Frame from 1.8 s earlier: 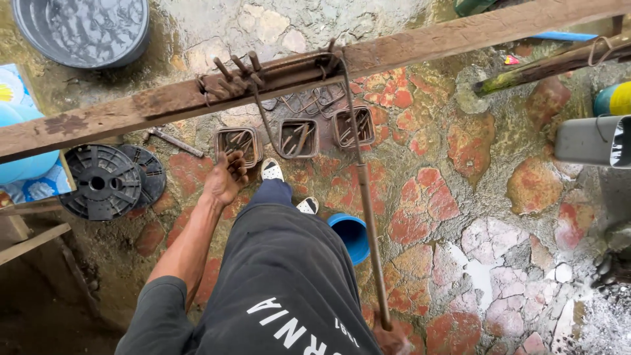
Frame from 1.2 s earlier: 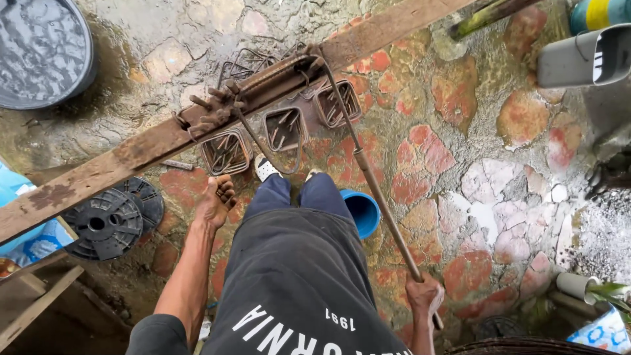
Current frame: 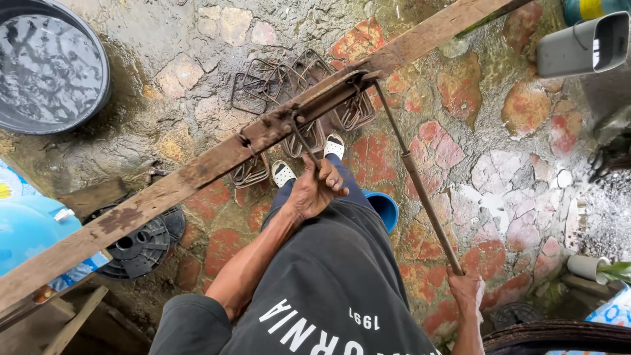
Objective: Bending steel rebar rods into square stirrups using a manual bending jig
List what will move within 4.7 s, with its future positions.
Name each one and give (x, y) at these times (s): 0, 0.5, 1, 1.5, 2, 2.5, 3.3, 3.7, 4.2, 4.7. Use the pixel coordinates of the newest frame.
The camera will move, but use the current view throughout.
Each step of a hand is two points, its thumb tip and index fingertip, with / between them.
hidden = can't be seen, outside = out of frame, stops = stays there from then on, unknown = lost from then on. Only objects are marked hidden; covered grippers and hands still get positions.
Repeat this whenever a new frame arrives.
bent steel rebar stirrup: (325, 118) (328, 117) (330, 114) (323, 118) (323, 118) (332, 124) (354, 143) (343, 131) (341, 129) (336, 131)
long rusty metal pipe lever: (441, 232) (449, 240) (436, 232) (424, 213) (423, 190) (450, 173) (522, 44) outside (480, 1) outside
left hand: (305, 155)/(321, 178) (300, 151)/(315, 178) (300, 152)/(313, 177) (248, 165)/(266, 167) (294, 152)/(299, 147) (301, 141)/(301, 143) (315, 166)/(325, 164) (313, 161)/(320, 156) (311, 155)/(318, 155) (309, 152)/(320, 160)
right hand: (449, 266)/(454, 269) (449, 268)/(454, 274) (443, 265)/(446, 274) (444, 236)/(439, 252) (425, 219)/(427, 224) (472, 231)/(488, 232) (624, 31)/(624, 10) outside (505, 11)/outside outside

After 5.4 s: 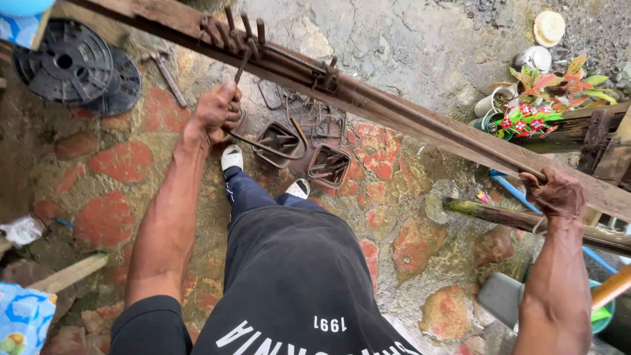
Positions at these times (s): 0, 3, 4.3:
bent steel rebar stirrup: (271, 99) (285, 120) (279, 106)
long rusty metal pipe lever: (444, 133) (450, 229) (293, 192)
left hand: (235, 82)/(235, 98) (249, 79)/(229, 85) (232, 70)/(230, 87)
right hand: (522, 170)/(541, 181) (451, 271)/(453, 299) (229, 280)/(220, 286)

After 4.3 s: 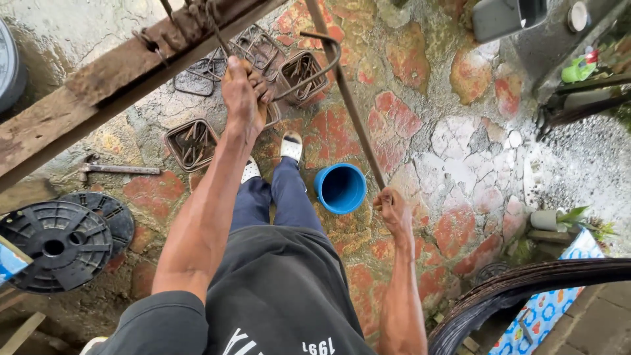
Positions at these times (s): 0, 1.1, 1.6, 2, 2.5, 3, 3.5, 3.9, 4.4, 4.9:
bent steel rebar stirrup: (276, 49) (275, 29) (252, 40) (267, 32) outside outside outside outside outside (287, 7)
long rusty metal pipe lever: (347, 99) (381, 167) (381, 150) (382, 136) (382, 119) (422, 15) (390, 62) (362, 62) (369, 53) (349, 56)
left hand: (228, 60)/(244, 73) (226, 49)/(243, 59) (213, 59)/(225, 75) (221, 67)/(214, 56) outside (308, 34)/(310, 28) (213, 39)/(227, 44) (216, 20)/(236, 35) (212, 7)/(239, 26) (232, 54)/(255, 68)
right hand: (386, 186)/(378, 201) (391, 222)/(395, 229) unknown

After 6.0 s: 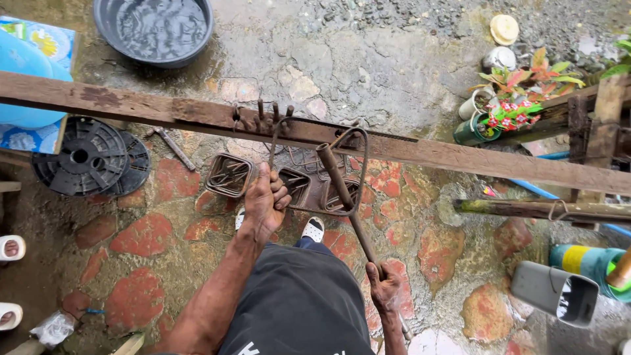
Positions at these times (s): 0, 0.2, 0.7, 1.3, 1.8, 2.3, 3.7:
long rusty metal pipe lever: (363, 240) (362, 237) (392, 257) (451, 255) (462, 222) (470, 171) (466, 159)
right hand: (369, 265)/(376, 281) (369, 263)/(377, 280) (393, 280)/(397, 286) (447, 269)/(452, 278) (460, 234)/(468, 240) (503, 186)/(511, 180) (500, 167)/(524, 150)

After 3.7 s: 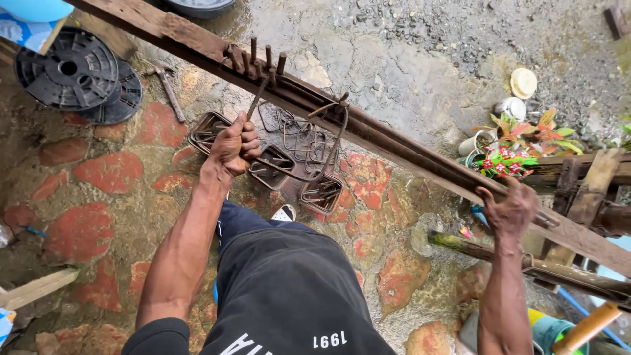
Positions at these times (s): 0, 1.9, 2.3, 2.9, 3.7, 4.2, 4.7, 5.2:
long rusty metal pipe lever: (449, 173) hidden (436, 204) (323, 251) (319, 233) (295, 230) (270, 221) (247, 190)
left hand: (244, 111)/(246, 128) (241, 93)/(245, 111) (240, 92)/(243, 112) (243, 106)/(248, 131) (250, 105)/(246, 127) (243, 105)/(250, 125) (250, 117)/(240, 134) (255, 122)/(243, 140)

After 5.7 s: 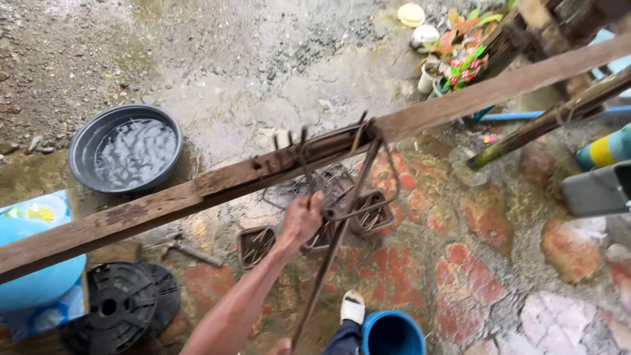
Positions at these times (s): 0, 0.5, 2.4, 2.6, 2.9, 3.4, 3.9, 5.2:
bent steel rebar stirrup: (350, 170) (338, 174) (351, 173) (357, 171) (348, 165) (352, 201) (338, 179) (346, 163)
long rusty metal pipe lever: (333, 247) (336, 231) hidden hidden hidden (411, 178) (500, 192) (494, 168)
left hand: (320, 199)/(320, 220) (309, 195)/(315, 213) (316, 196)/(332, 212) (324, 218)/(328, 209) (293, 220)/(290, 212) (304, 243)/(295, 222) (285, 223)/(304, 209) (298, 181)/(312, 178)
right hand: (278, 324)/(262, 345) (325, 222)/(327, 227) unknown

